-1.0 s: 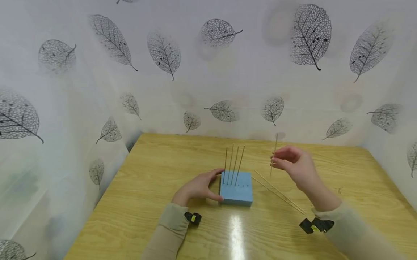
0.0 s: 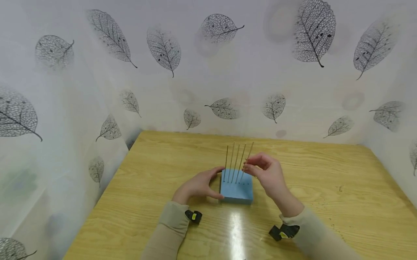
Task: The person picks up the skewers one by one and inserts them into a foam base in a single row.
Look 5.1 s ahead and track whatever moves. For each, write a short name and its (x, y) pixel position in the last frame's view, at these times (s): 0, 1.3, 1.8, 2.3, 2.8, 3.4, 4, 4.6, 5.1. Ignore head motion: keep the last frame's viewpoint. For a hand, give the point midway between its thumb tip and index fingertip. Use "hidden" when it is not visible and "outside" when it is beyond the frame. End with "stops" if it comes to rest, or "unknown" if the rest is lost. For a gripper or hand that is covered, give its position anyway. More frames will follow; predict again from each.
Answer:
thin wooden skewer: (280, 190) (280, 190) (280, 190) (280, 190) (280, 190) (280, 190) (280, 190) (281, 189) (290, 189)
right hand: (245, 164) (243, 169) (246, 167) (261, 163) (273, 167) (275, 180) (275, 185) (276, 185) (278, 172)

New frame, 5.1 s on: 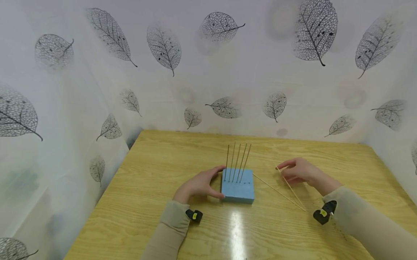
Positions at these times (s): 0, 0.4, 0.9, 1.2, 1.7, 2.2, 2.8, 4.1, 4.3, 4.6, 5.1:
thin wooden skewer: (291, 188) (281, 165) (280, 152) (277, 150) (269, 151) (256, 160) (251, 164) stops
right hand: (278, 172) (277, 159) (279, 151) (275, 150) (268, 154) (254, 163) (249, 167) (254, 162) (262, 158) (271, 157) (276, 172)

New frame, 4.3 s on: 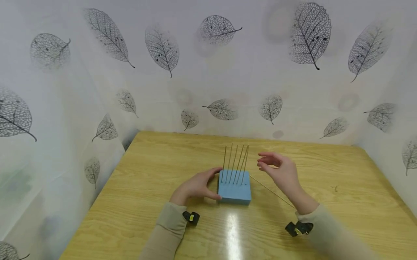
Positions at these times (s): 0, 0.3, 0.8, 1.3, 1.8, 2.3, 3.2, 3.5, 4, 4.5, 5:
thin wooden skewer: (276, 194) (276, 194) (276, 194) (276, 194) (278, 189) (280, 191) (282, 164) (283, 144) (264, 147) (260, 150) (254, 158)
right hand: (258, 159) (268, 158) (272, 174) (273, 187) (272, 190) (272, 191) (270, 157) (271, 153) (257, 164) (252, 166) (250, 170)

